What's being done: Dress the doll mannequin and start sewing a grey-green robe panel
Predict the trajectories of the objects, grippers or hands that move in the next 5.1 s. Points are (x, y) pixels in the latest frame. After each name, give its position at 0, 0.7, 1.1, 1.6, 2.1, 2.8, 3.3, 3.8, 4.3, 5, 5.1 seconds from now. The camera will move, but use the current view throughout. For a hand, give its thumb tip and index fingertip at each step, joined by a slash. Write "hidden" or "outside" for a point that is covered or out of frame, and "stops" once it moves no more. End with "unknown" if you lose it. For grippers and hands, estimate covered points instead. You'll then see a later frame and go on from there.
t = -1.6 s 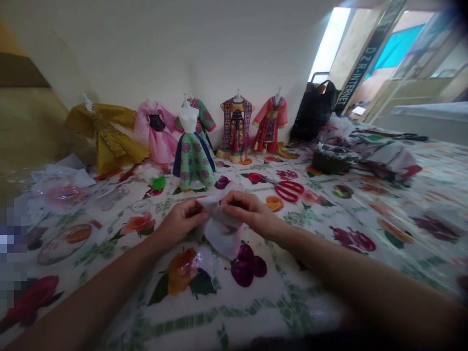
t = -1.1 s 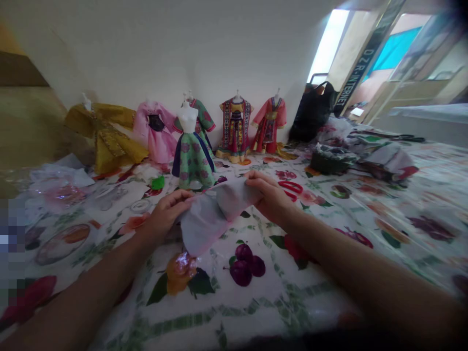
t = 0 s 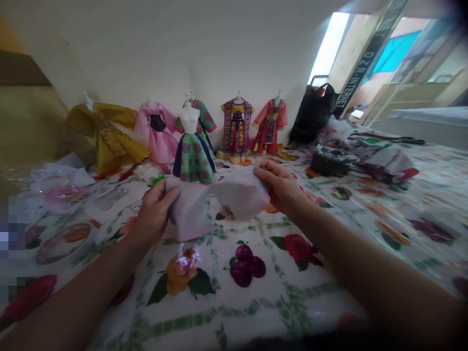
pale grey-green robe fabric panel: (214, 198) (202, 222) (186, 244) (191, 240) (196, 236) (221, 231) (235, 217) (242, 206) stops
orange butterfly-print fabric band: hidden hidden hidden hidden (252, 187) (243, 199) (269, 174) (259, 178) (248, 181) (236, 185) (236, 183)
left hand: (183, 188)/(179, 186) (177, 205)/(180, 206) (169, 220)/(167, 225) unknown
right hand: (254, 169)/(257, 169) (251, 190)/(241, 178) (247, 190)/(242, 185) (242, 204)/(237, 203) (257, 175)/(256, 176) (259, 208)/(257, 206) (271, 166)/(276, 170) unknown

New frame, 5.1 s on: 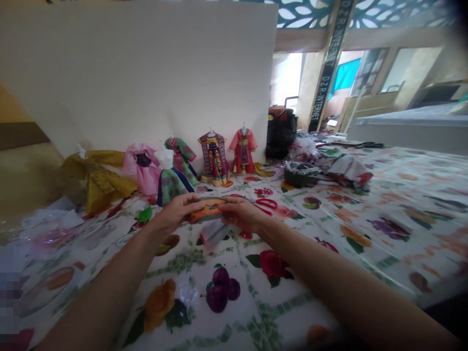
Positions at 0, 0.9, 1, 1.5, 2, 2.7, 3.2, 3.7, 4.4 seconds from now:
orange butterfly-print fabric band: (207, 209) (208, 203) (208, 202) (191, 183) (168, 168) (168, 164) (174, 170) (170, 177) (165, 172)
left hand: (208, 204)/(201, 206) (198, 204)/(193, 202) (197, 202)/(192, 200) (172, 183)/(171, 181) (149, 168)/(146, 170) (144, 166)/(143, 176) (165, 172)/(161, 163) (165, 166)/(162, 171) (152, 169)/(150, 172)
right hand: (216, 206)/(213, 202) (221, 198)/(225, 199) (221, 197)/(224, 198) (209, 175)/(213, 181) (185, 159)/(190, 165) (184, 151)/(187, 158) (171, 160)/(175, 171) (167, 171)/(170, 170) (178, 165)/(183, 171)

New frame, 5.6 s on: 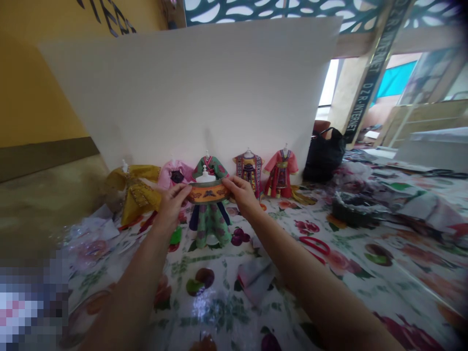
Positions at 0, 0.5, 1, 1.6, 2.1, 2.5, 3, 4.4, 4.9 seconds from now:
orange butterfly-print fabric band: (208, 193) (208, 191) (209, 194) (210, 196) (208, 198) (210, 196) (222, 198) (208, 196) (209, 193)
left hand: (194, 187)/(192, 191) (197, 187)/(192, 189) (203, 186)/(200, 188) (205, 187)/(204, 184) (206, 189)/(204, 185) (200, 186)/(199, 188) (197, 181)/(195, 176) (191, 194)/(189, 191) (193, 190)/(191, 191)
right hand: (223, 179)/(226, 187) (220, 179)/(223, 185) (213, 182)/(215, 186) (210, 185)/(211, 186) (209, 186)/(209, 188) (214, 184)/(213, 184) (216, 183)/(213, 176) (223, 194)/(227, 196) (225, 187)/(227, 188)

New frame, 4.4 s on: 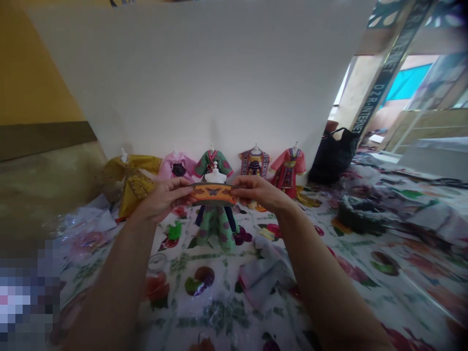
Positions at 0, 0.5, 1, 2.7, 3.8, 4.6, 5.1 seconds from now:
orange butterfly-print fabric band: (213, 193) (214, 190) (216, 190) (212, 192) (212, 193) (201, 190) hidden
white doll mannequin with green and navy skirt: (216, 213) (216, 213) (216, 213) (215, 214) (215, 216) (216, 217) (215, 223)
left hand: (195, 190)/(192, 187) (197, 186)/(195, 186) (204, 183)/(202, 184) (215, 187)/(208, 183) (215, 187)/(209, 186) (213, 198)/(208, 172) (213, 196)/(210, 176)
right hand: (229, 193)/(234, 194) (232, 185)/(233, 185) (227, 184)/(230, 186) (217, 187)/(218, 186) (218, 187)/(219, 188) (212, 186)/(215, 188) (211, 188)/(214, 192)

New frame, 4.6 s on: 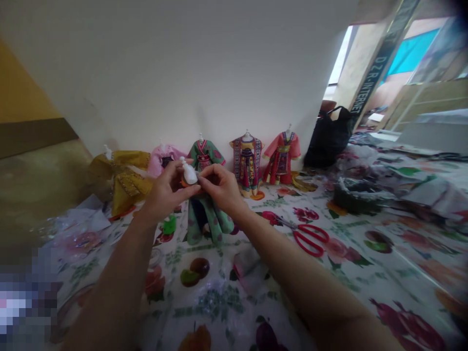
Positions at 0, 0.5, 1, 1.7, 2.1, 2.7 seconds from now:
white doll mannequin with green and navy skirt: (203, 210) (199, 216) (183, 244) (169, 273) (169, 272) (162, 280)
left hand: (199, 191)/(193, 163) (198, 188)/(194, 167) (173, 210)/(169, 186) (147, 240)/(148, 207) (149, 248)/(145, 215) (149, 251)/(137, 219)
right hand: (198, 178)/(202, 180) (195, 180)/(198, 183) (171, 204)/(180, 207) (156, 226)/(160, 233) (155, 229)/(156, 236) (156, 232)/(153, 240)

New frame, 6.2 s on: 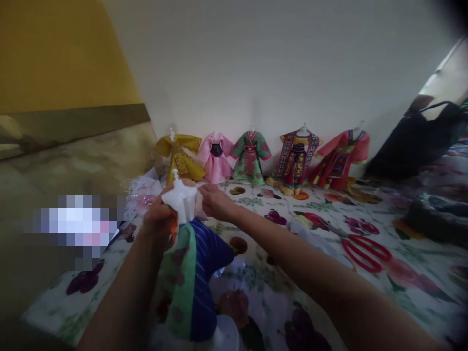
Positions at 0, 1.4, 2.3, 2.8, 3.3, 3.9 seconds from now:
orange butterfly-print fabric band: (173, 226) (194, 228) (221, 227) (203, 223) (202, 224) (214, 225)
white doll mannequin with green and navy skirt: (192, 255) (214, 255) (231, 252) (227, 253) (229, 256) (232, 253)
left hand: (175, 197)/(188, 183) (198, 212)/(202, 186) (217, 216)/(217, 185) (205, 207)/(208, 182) (204, 207)/(206, 182) (212, 208)/(211, 185)
right hand: (200, 200)/(199, 202) (226, 214)/(225, 216) (225, 216)/(222, 214) (244, 197)/(242, 202) (234, 212)/(231, 214) (229, 214)/(225, 212)

